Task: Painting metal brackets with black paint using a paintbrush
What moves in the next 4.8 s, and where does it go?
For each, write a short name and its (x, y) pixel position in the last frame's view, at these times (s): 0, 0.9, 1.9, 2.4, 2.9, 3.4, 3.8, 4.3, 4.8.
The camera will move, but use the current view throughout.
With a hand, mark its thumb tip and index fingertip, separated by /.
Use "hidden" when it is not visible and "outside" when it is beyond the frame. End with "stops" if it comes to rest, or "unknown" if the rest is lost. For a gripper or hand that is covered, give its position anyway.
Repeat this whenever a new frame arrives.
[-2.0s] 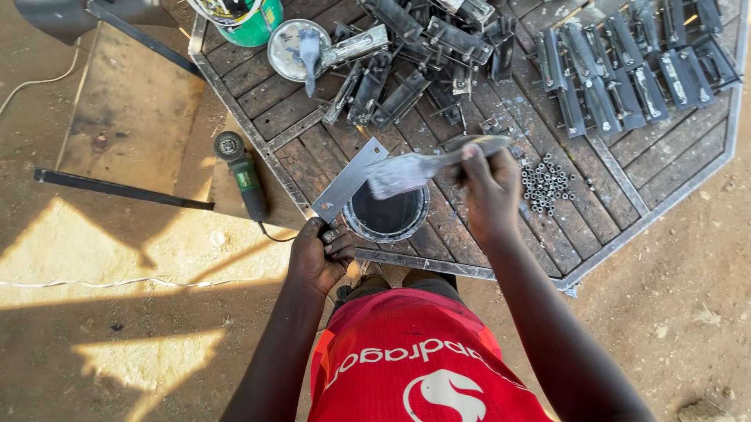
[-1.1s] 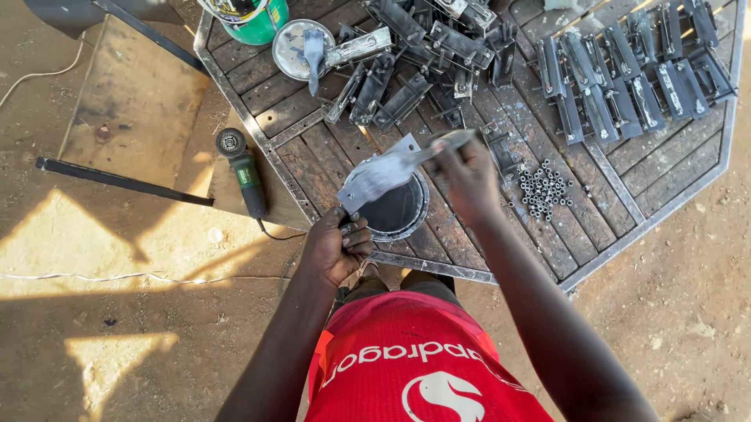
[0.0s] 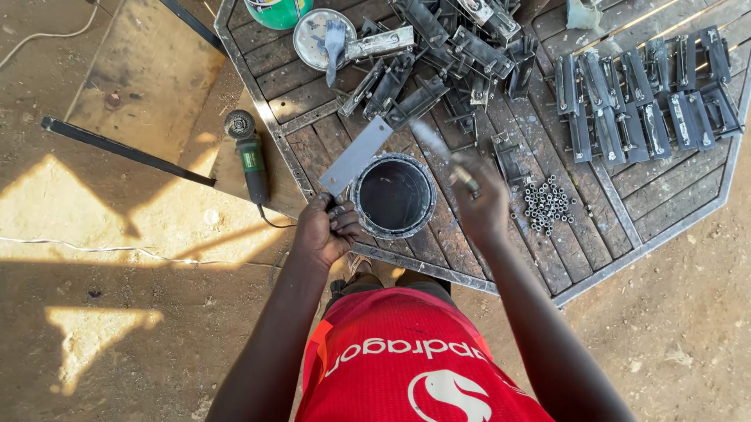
paint-covered paintbrush: (444, 156) (417, 178) (425, 197) (425, 197) (425, 197) (425, 197) (422, 186) (510, 152) (464, 145)
metal angle bracket with holes: (354, 157) (375, 171) (425, 171) (432, 170) (430, 177) (436, 167) (374, 175) (389, 178) (412, 173)
left hand: (338, 200)/(339, 201) (359, 199)/(366, 204) (420, 183)/(419, 172) (390, 162)/(390, 155) (388, 172)/(389, 168) (397, 164)/(392, 162) (338, 191)/(330, 189) (352, 200)/(347, 193) (384, 188)/(382, 181)
right hand: (460, 176)/(454, 167) (384, 206)/(382, 204) (437, 188)/(447, 178) (488, 135)/(495, 136) (480, 136)/(482, 139) (474, 127)/(474, 126) (429, 228)/(436, 202) (528, 127)/(528, 120) (504, 128)/(499, 116)

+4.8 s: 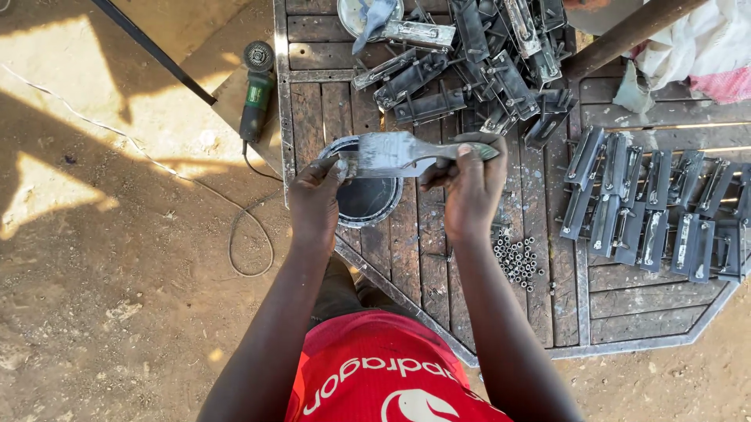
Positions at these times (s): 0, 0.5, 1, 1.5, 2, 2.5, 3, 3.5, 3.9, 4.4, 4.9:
paint-covered paintbrush: (422, 152) (418, 153) (490, 154) (420, 172) (390, 176) (388, 190) stops
metal angle bracket with holes: (373, 164) (370, 155) (378, 151) (337, 150) (321, 152) (338, 158) (375, 154) (381, 152) (436, 164) (465, 174) (463, 174)
square metal U-bolt: (473, 158) (473, 158) (473, 158) (473, 158) (473, 158) (468, 159) (456, 163) (475, 155) (522, 168) (517, 192) (492, 187)
left hand: (337, 165)/(340, 159) (343, 157)/(343, 150) (327, 158)/(329, 149) (288, 158)/(288, 152) (275, 159)/(275, 157) (291, 161)/(291, 156) (325, 152)/(326, 141) (332, 144)/(336, 137) (397, 137)/(401, 135) (434, 141)/(437, 143) (432, 145)/(435, 141)
right hand: (466, 152)/(467, 138) (460, 152)/(466, 135) (529, 156)/(545, 143) (434, 200)/(435, 183) (396, 201)/(416, 185) (458, 171)/(470, 173) (460, 168)/(463, 177) (474, 160)/(479, 162) (523, 182)/(524, 166) (527, 208)/(529, 182) (507, 206)/(508, 182)

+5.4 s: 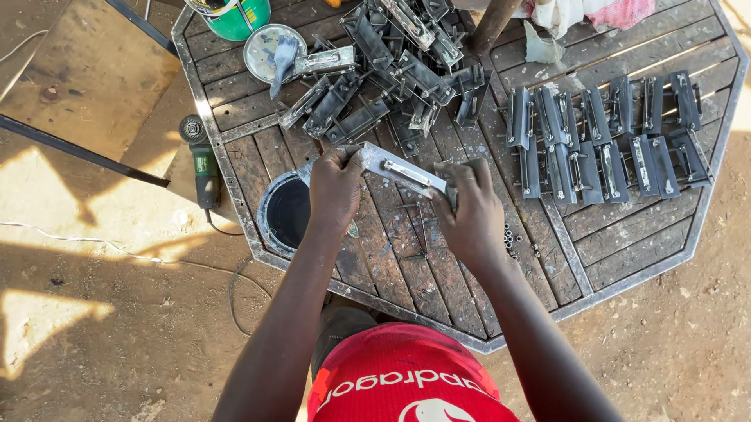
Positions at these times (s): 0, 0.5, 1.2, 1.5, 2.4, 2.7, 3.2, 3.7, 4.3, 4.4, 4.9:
paint-covered paintbrush: (310, 178) (310, 178) (310, 178) (310, 178) (310, 178) (350, 218) (327, 170) (245, 171) (242, 185) (244, 189) (275, 190)
metal angle bracket with holes: (402, 172) (411, 160) (435, 162) (414, 165) (359, 166) (325, 189) (274, 211) (211, 220) (215, 206) (214, 201) (224, 211)
square metal U-bolt: (406, 173) (413, 155) (432, 145) (416, 147) (361, 158) (332, 181) (265, 203) (186, 206) (188, 192) (186, 188) (204, 196)
left hand: (354, 152)/(360, 151) (365, 153)/(366, 156) (444, 184)/(409, 176) (433, 185)/(388, 174) (369, 199)/(326, 165) (322, 219)/(288, 169) (267, 243)/(248, 188) (196, 253)/(200, 196) (192, 232)/(210, 174) (194, 227)/(211, 169) (204, 241)/(238, 193)
right hand: (434, 190)/(439, 171) (420, 189)/(421, 180) (441, 181)/(430, 183) (425, 186)/(414, 195) (384, 233)/(387, 225) (348, 241)/(371, 229) (366, 185)/(368, 179) (295, 187)/(302, 176) (285, 207)/(294, 197) (285, 207)/(292, 197) (347, 192)/(347, 202)

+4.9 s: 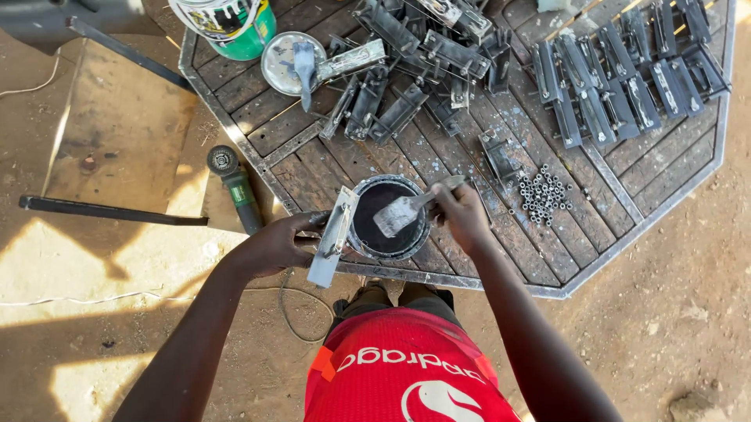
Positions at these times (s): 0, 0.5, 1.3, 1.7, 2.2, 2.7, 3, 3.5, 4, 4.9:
paint-covered paintbrush: (414, 206) (447, 199) (424, 185) (415, 186) (430, 180) (454, 162) (432, 190) (423, 208) (428, 233) (498, 187)
metal angle bracket with holes: (333, 237) (333, 237) (350, 249) (352, 256) (358, 250) (339, 229) (350, 231) (346, 220) (349, 205) (316, 245)
square metal U-bolt: (337, 230) (340, 229) (355, 241) (360, 247) (369, 240) (334, 211) (344, 207) (342, 189) (343, 177) hidden
left hand: (331, 270)/(334, 216) (323, 267)/(329, 216) (342, 280)/(356, 227) (343, 286)/(361, 230) (346, 285)/(364, 225) (335, 247)/(341, 217) (359, 243)/(363, 219) (343, 236)/(350, 205) (343, 225)/(351, 194) (320, 263)/(305, 225)
right hand: (434, 188)/(433, 197) (449, 193)/(458, 184) (457, 152)/(446, 156) (440, 149)/(435, 159) (465, 145)/(459, 155) (490, 153)/(476, 160) (462, 177)/(447, 188) (454, 190)/(444, 193) (468, 207)/(451, 201) (531, 180)/(527, 183)

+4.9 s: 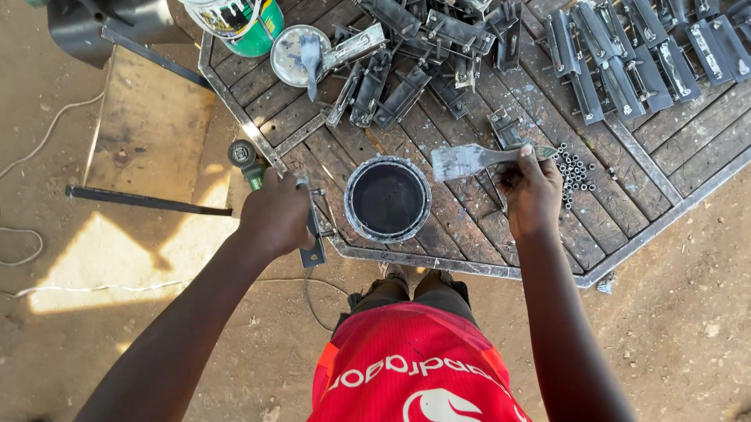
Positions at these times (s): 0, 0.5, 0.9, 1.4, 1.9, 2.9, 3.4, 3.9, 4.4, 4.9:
paint-covered paintbrush: (487, 158) (441, 171) (407, 176) (406, 168) stops
metal angle bracket with holes: (309, 223) (330, 212) (323, 206) (336, 201) (400, 208) (534, 127) (532, 120) (529, 122) (529, 123) (535, 120)
square metal U-bolt: (491, 177) (491, 177) (491, 177) (491, 177) (495, 178) (676, 63) (670, 76) (653, 83) (641, 90) (642, 92)
left hand: (312, 240)/(297, 203) (352, 223)/(293, 207) (330, 211)/(284, 188) (343, 200)/(298, 204) (389, 188)/(391, 238) (509, 103)/(530, 159) (519, 97)/(523, 143) (518, 99)/(521, 144) (519, 102)/(520, 146) (523, 98)/(526, 142)
right hand: (526, 151)/(522, 155) (456, 199)/(459, 182) (421, 215)/(415, 195) (466, 200)/(472, 189) (491, 197)/(500, 191) (607, 126)/(595, 117) (594, 134)/(583, 124) (578, 139)/(568, 132) (570, 138)/(561, 134) (574, 132)/(561, 134)

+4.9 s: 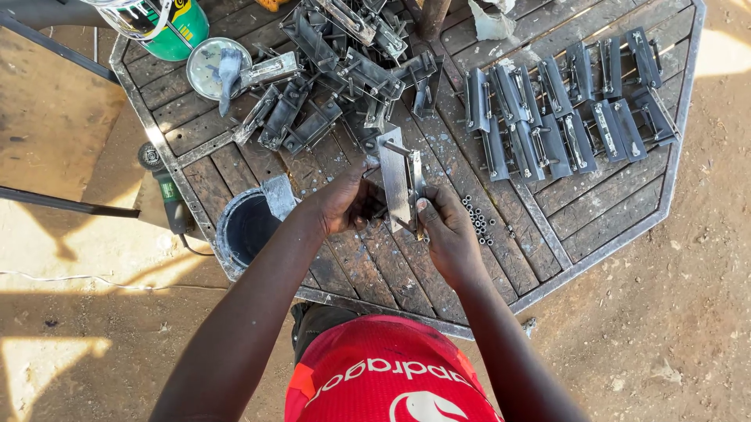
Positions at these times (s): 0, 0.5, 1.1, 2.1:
metal angle bracket with holes: (394, 181) (401, 183) (423, 188) (534, 16)
square metal U-bolt: (417, 188) (411, 180) (435, 171) outside
left hand: (381, 158)/(387, 200) (387, 162)/(387, 201) (412, 168)/(411, 210) (437, 125)/(436, 144)
right hand: (423, 200)/(413, 200) (414, 198)/(432, 172) (420, 201)/(437, 176) (530, 21)/(531, 31)

